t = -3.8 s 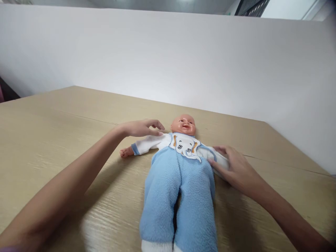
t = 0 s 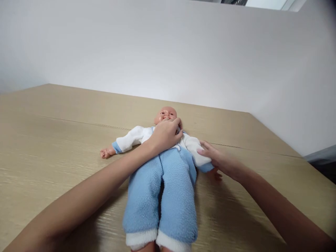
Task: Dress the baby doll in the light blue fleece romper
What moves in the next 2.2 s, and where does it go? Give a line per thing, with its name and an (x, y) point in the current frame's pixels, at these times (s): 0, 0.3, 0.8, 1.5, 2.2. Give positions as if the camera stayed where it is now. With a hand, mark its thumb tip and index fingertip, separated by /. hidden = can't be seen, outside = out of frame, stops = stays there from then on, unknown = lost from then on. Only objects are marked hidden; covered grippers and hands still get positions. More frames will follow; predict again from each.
left hand: (180, 130)/(181, 130) (182, 131)/(180, 129) (185, 132)/(182, 129) (196, 150)/(187, 153) (190, 145)/(192, 140)
right hand: (195, 147)/(191, 143) (207, 151)/(207, 145) (215, 152)/(214, 147) (192, 150)/(191, 157) (192, 157)/(194, 156)

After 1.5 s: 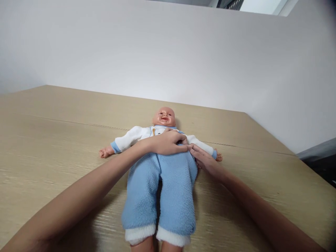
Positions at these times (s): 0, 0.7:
left hand: (192, 148)/(184, 151) (187, 144)/(189, 139)
right hand: (188, 148)/(188, 156) (189, 155)/(191, 154)

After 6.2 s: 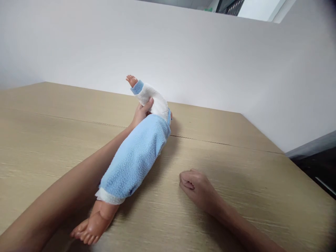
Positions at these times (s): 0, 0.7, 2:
baby doll in white clothes: (151, 133) (160, 145) (161, 151)
light blue fleece romper: (140, 152) (153, 162) (159, 166)
left hand: (155, 97)/(155, 98) (175, 108)/(173, 105) (140, 142)/(141, 145)

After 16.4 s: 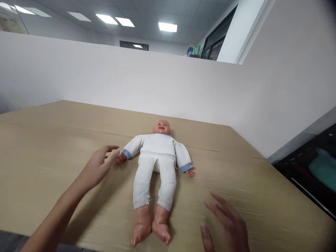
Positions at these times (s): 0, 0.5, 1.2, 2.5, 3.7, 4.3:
light blue fleece romper: hidden outside outside hidden (158, 157) (162, 147)
left hand: (122, 151)/(121, 150) outside outside outside/(178, 241) (161, 128)/(164, 123) (157, 118)/(153, 121)
right hand: (204, 210)/(204, 193) outside outside outside (175, 128)/(175, 131) (184, 125)/(175, 123)

